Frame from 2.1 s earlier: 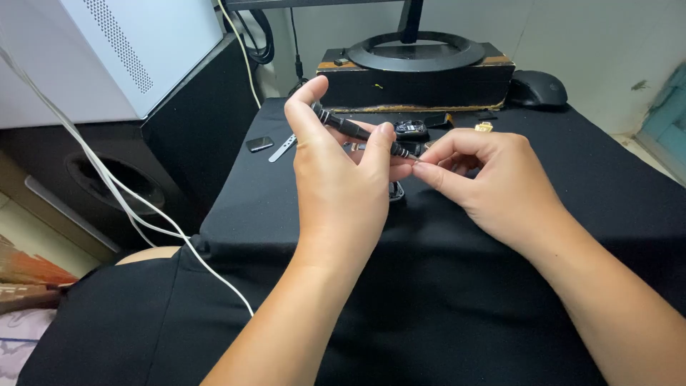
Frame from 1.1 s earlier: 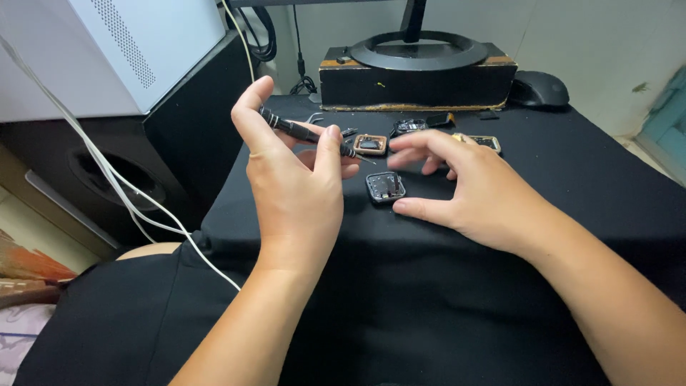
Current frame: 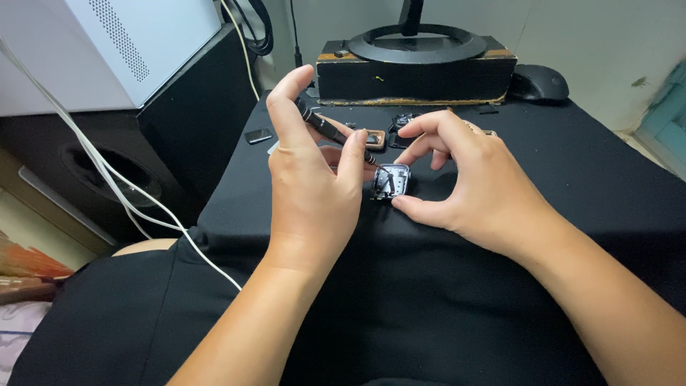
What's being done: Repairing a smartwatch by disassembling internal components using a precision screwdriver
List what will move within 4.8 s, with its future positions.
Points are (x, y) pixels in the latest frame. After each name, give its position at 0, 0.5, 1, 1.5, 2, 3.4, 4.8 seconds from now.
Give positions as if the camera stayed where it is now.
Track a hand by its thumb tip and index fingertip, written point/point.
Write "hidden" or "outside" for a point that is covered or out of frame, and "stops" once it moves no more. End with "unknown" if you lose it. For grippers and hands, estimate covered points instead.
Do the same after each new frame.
black precision screwdriver: (339, 136) (341, 137) (385, 122) (396, 114) (388, 114) (385, 120) (389, 121)
left hand: (357, 136)/(315, 76) (363, 140)/(322, 75) (397, 105)/(412, 32) (402, 93)/(419, 41) (390, 88)/(401, 47) (394, 103)/(401, 54) (406, 105)/(411, 59)
right hand: (399, 206)/(403, 139) (399, 205)/(403, 140) (401, 207)/(400, 158) (402, 206)/(399, 167) (427, 190)/(398, 178) (407, 205)/(404, 184) (408, 205)/(405, 182)

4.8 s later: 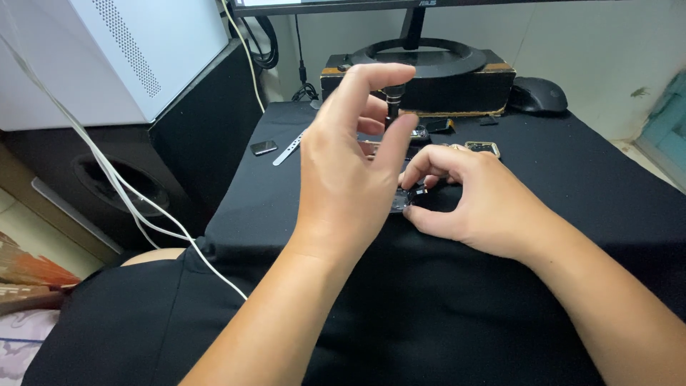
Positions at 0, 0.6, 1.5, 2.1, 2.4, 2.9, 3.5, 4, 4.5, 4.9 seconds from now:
left hand: (406, 121)/(411, 79) (376, 128)/(399, 73) (390, 121)/(401, 75) (401, 124)/(416, 79) (404, 125)/(416, 78) (380, 124)/(410, 71) (390, 117)/(402, 73) (402, 127)/(399, 77) (387, 125)/(401, 74) (385, 122)/(401, 75)

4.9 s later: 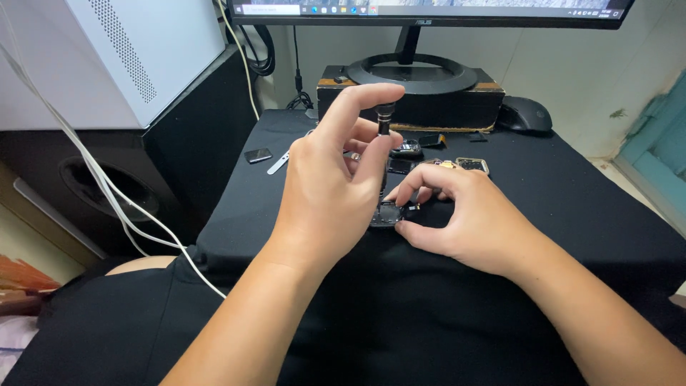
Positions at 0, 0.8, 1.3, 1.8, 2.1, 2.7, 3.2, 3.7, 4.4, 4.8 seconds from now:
black precision screwdriver: (383, 152) (362, 130) (278, 151) (281, 148) (332, 140) (353, 150) (356, 150) (357, 152) (357, 153) (332, 146)
left hand: (383, 141)/(400, 98) (367, 132)/(349, 60) (280, 149)/(246, 108) (283, 146)/(250, 107) (332, 135)/(298, 90) (355, 146)/(326, 97) (361, 148)/(332, 99) (361, 149)/(336, 103) (363, 149)/(337, 103) (332, 143)/(296, 104)
right hand: (401, 230)/(400, 211) (401, 228)/(400, 211) (401, 225)/(391, 207) (412, 176)/(398, 180) (405, 192)/(400, 187) (402, 203)/(397, 198) (402, 200)/(404, 203) (403, 200)/(405, 206) (404, 198)/(406, 204) (427, 177)/(405, 179)

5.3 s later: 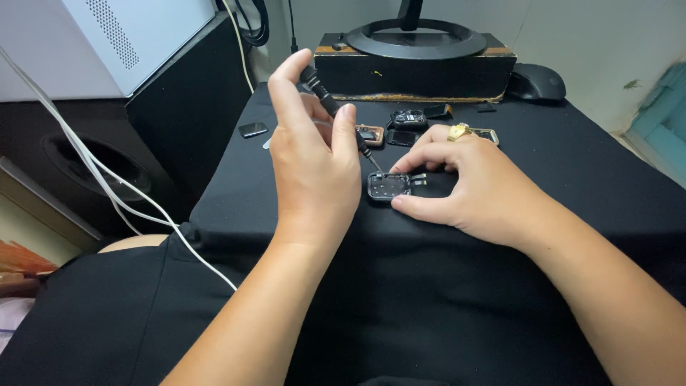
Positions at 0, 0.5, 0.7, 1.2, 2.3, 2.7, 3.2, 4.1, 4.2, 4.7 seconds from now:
black precision screwdriver: (342, 118) (348, 120) (352, 119) (353, 120) (400, 110) (390, 111) (389, 111) (394, 110) (391, 111) (400, 114)
left hand: (343, 112)/(306, 58) (352, 112)/(320, 54) (354, 114)/(326, 55) (356, 112)/(327, 53) (395, 83)/(424, 44) (405, 88)/(412, 44) (403, 91)/(409, 47) (394, 90)/(413, 39) (411, 96)/(411, 47) (406, 101)/(424, 46)

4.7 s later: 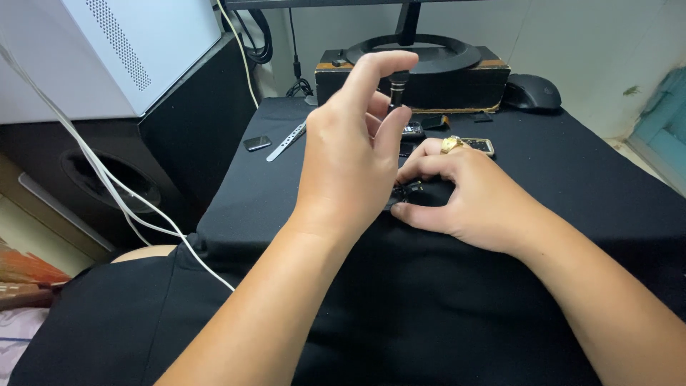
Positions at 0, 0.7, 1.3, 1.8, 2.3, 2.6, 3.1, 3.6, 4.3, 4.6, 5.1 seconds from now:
left hand: (398, 116)/(413, 65) (393, 119)/(410, 65) (387, 114)/(411, 63) (398, 115)/(403, 67) (388, 110)/(404, 62) (395, 109)/(408, 66) (382, 110)/(405, 65) (400, 113)/(407, 66) (404, 110)/(403, 68) (381, 112)/(401, 65) (397, 113)/(401, 69)

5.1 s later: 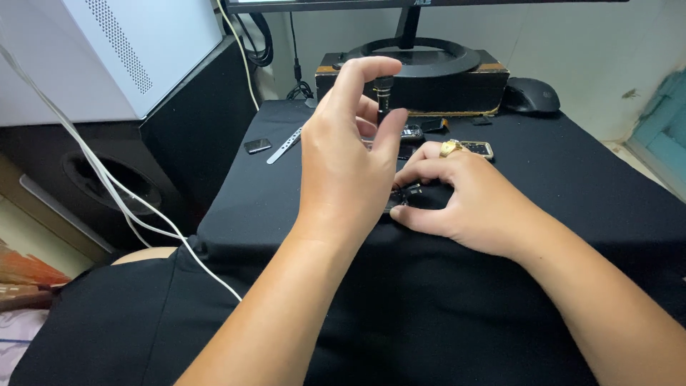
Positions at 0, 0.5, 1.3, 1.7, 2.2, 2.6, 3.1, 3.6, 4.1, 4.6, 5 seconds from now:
black precision screwdriver: (383, 129) (388, 130) (375, 140) (326, 127) (261, 146) (263, 146) (328, 126) (356, 135) (357, 137) stops
left hand: (396, 117)/(399, 74) (385, 114)/(406, 71) (377, 124)/(382, 73) (323, 101)/(299, 59) (242, 133)/(225, 103) (242, 134)/(227, 106) (312, 109)/(289, 83) (339, 119)/(322, 97) stops
right hand: (392, 216)/(388, 192) (393, 215)/(387, 193) (393, 214)/(385, 193) (393, 210)/(383, 188) (395, 205)/(381, 183) (401, 179)/(395, 173) (410, 172)/(402, 169) (407, 178)/(404, 171) (410, 176)/(412, 180) stops

